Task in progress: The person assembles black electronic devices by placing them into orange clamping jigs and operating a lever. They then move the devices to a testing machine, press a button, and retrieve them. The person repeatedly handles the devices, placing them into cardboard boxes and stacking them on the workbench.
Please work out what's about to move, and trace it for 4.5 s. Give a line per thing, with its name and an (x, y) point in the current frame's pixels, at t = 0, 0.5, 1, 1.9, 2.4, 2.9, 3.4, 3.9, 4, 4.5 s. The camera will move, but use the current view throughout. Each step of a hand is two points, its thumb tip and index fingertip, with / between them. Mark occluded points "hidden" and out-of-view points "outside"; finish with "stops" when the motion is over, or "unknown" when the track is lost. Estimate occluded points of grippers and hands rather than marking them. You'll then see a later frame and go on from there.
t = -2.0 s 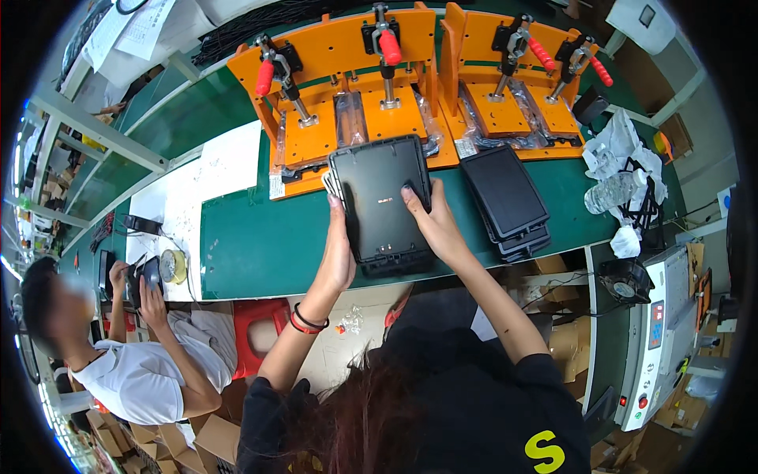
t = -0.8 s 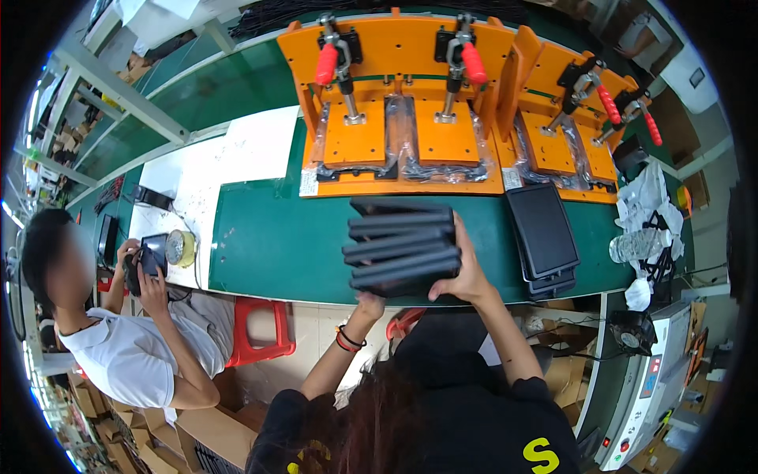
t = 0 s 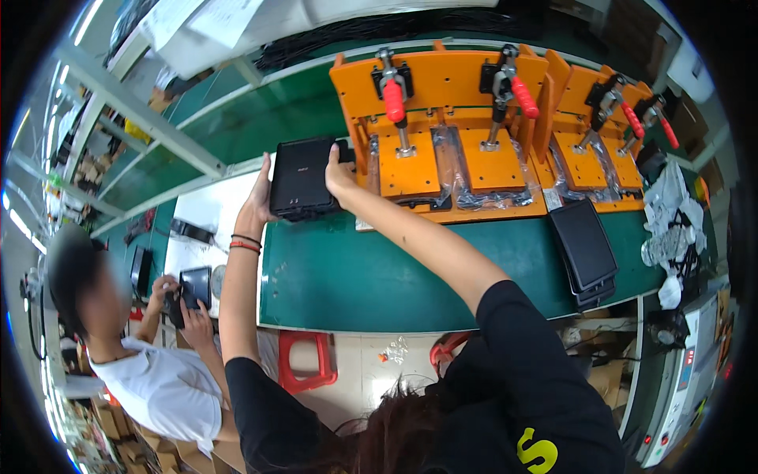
stack of black tablet housings, logo side up: (304, 179) (329, 177) (329, 177) (329, 177) (329, 177) (329, 177) (329, 177) (329, 177) (329, 177) hidden
stack of black tablet housings, plain side up: (583, 250) (583, 250) (578, 254) (535, 250) (522, 251) (414, 254) (306, 254) (318, 265) (344, 270) hidden
left hand: (261, 158)/(299, 174) (239, 177)/(257, 187) (559, 211)/(554, 241) (509, 310)/(479, 223) (455, 265)/(463, 235) (358, 263)/(392, 244) (262, 238)/(296, 247) (327, 221)/(333, 214) (401, 236)/(395, 218) (557, 406)/(563, 403)
right hand: (326, 145)/(341, 169) (346, 218)/(346, 201) (605, 217)/(586, 235) (521, 292)/(561, 218) (514, 290)/(564, 229) (409, 253)/(436, 221) (299, 233)/(307, 252) (312, 209)/(319, 229) (343, 236)/(349, 234) (627, 471)/(631, 453)

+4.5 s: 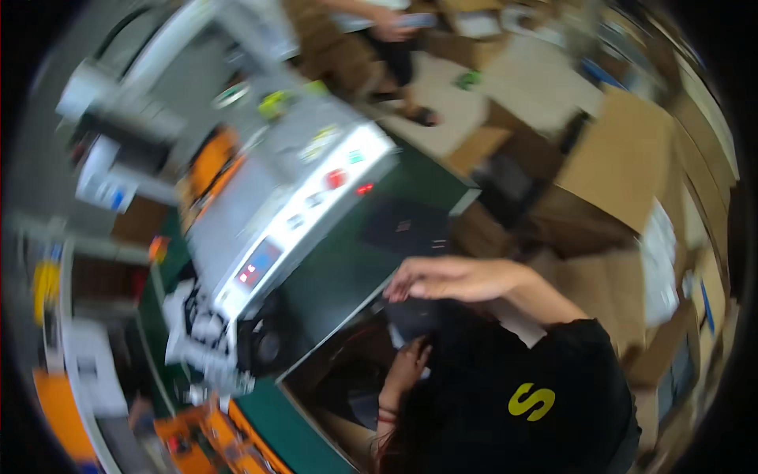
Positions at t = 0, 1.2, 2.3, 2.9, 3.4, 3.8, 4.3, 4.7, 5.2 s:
black plastic bezel frame: (213, 164) (213, 164) (213, 164) (157, 329) (223, 411) (242, 397) (325, 323) (348, 339) (342, 359)
black plastic bezel frame: hidden (665, 205) (317, 208) (219, 157) (225, 179) (214, 175) stops
left hand: (424, 350)/(418, 337) (383, 330)/(390, 326) (208, 191)/(191, 214) (146, 329)/(132, 328) (233, 422)/(208, 403) (252, 418)/(223, 377) (349, 333)/(292, 293) (299, 378)/(384, 339) (301, 382)/(374, 325)
right hand: (417, 299)/(393, 303) (675, 198)/(669, 196) (337, 248)/(326, 254) (231, 199)/(233, 187) (236, 207)/(232, 198) (355, 160)/(338, 139) (358, 242)/(338, 192) (369, 286)/(291, 297) (431, 260)/(421, 217)

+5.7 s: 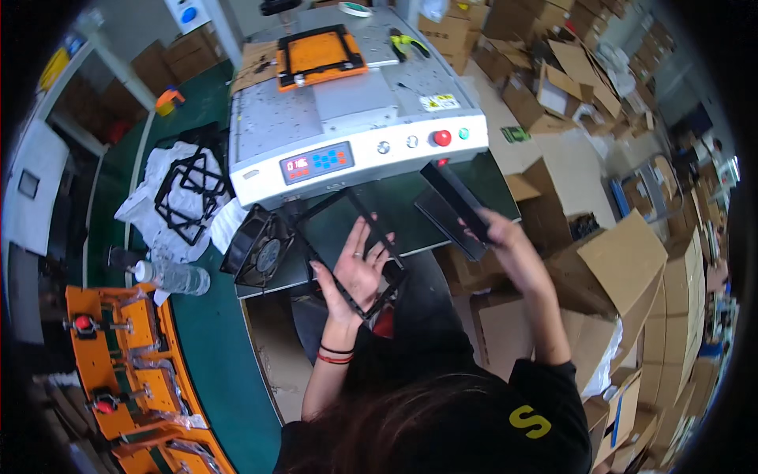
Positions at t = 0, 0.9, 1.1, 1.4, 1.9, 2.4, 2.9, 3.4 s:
black plastic bezel frame: (351, 255) (349, 250) (347, 259) (357, 266) (227, 352) (196, 327) (184, 337) (228, 355)
black tablet back cover: (456, 203) (348, 250) (346, 260) (357, 269) (226, 356) (194, 329) (183, 338) (225, 357)
red-handled toggle clamp lever: (83, 322) (83, 322) (83, 322) (83, 322) (83, 322) (83, 322) (45, 322) (51, 330)
left hand: (303, 265)/(364, 220) (304, 284)/(350, 220) (308, 289)/(361, 227) (321, 269)/(331, 251) (206, 382)/(212, 358) (114, 340)/(90, 350) (29, 289)/(27, 300) (167, 330)/(158, 321)
right hand: (475, 240)/(462, 208) (363, 299)/(358, 255) (385, 288)/(387, 234) (380, 263)/(373, 238) (295, 374)/(257, 354) (231, 343)/(210, 333) (209, 346)/(195, 338) (260, 374)/(237, 367)

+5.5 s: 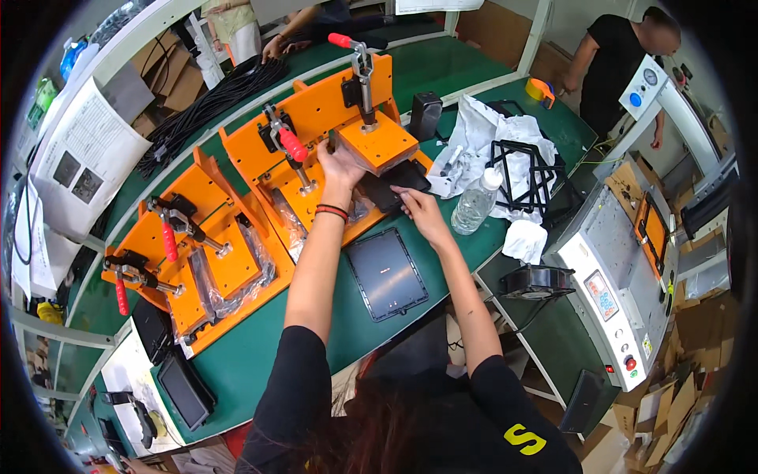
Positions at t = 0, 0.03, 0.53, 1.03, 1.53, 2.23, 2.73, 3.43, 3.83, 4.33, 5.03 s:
red-handled toggle clamp lever: (340, 40) (340, 40) (340, 40) (350, 39) (384, 96) stops
left hand: (321, 136)/(353, 122) (322, 134)/(353, 121) (320, 129)/(350, 121) (355, 226)/(352, 204) (333, 249)/(329, 230) (452, 321)/(459, 320) (465, 334)/(462, 340) (458, 348)/(457, 350) (478, 389)/(481, 389) (471, 363)/(474, 358) (530, 430)/(539, 426)
right hand: (401, 195)/(392, 190) (399, 193)/(390, 188) (392, 179)/(391, 182) (351, 9)/(362, 18) outside (452, 378)/(437, 359) outside outside outside outside unknown

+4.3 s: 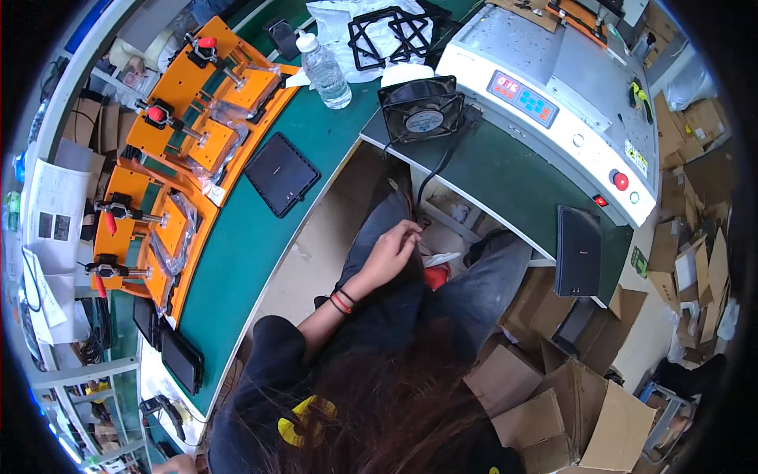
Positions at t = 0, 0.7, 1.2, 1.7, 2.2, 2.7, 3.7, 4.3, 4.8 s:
black plastic bezel frame: hidden hidden (380, 238) (372, 292) (414, 289) (434, 250) (449, 230) (456, 249) (454, 250)
left hand: (417, 237)/(421, 231) (508, 300)/(527, 294) (314, 226)/(417, 157) (363, 240)/(435, 284) (415, 238)/(449, 287) (430, 230)/(435, 233) (439, 218)/(438, 221) (444, 222)/(440, 216) (445, 229)/(439, 217)

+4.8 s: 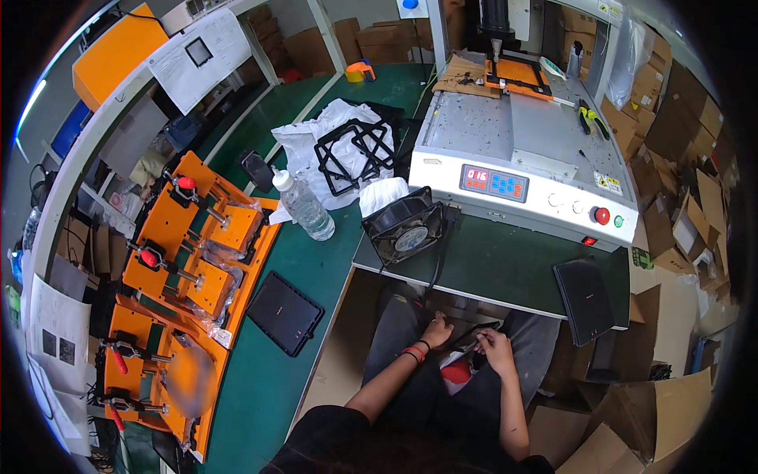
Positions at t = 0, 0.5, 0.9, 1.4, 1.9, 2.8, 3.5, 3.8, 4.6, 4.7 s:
black plastic bezel frame: (519, 73) (519, 73) (519, 73) (519, 73) (519, 73) (519, 73) (521, 89) (530, 62) (332, 289) (340, 287)
black plastic bezel frame: (467, 340) (466, 336) (462, 335) (460, 337) (460, 337) (479, 336) (482, 341) (521, 356) (526, 109) (525, 109)
left hand: (453, 323)/(443, 313) (451, 322)/(444, 313) (451, 322)/(448, 315) (449, 321)/(447, 315) (451, 323)/(449, 319) (514, 308)/(512, 291) (539, 98)/(484, 70) (543, 86)/(485, 50) (356, 327)/(294, 280) (360, 330)/(300, 277)
right hand: (480, 336)/(478, 335) (479, 334)/(480, 334) (477, 337)/(477, 336) (474, 339)/(475, 337) (474, 339)/(475, 336) (471, 341)/(472, 337) (473, 343)/(473, 339) (496, 397)/(501, 385) (532, 122)/(533, 121) (573, 150)/(578, 139)

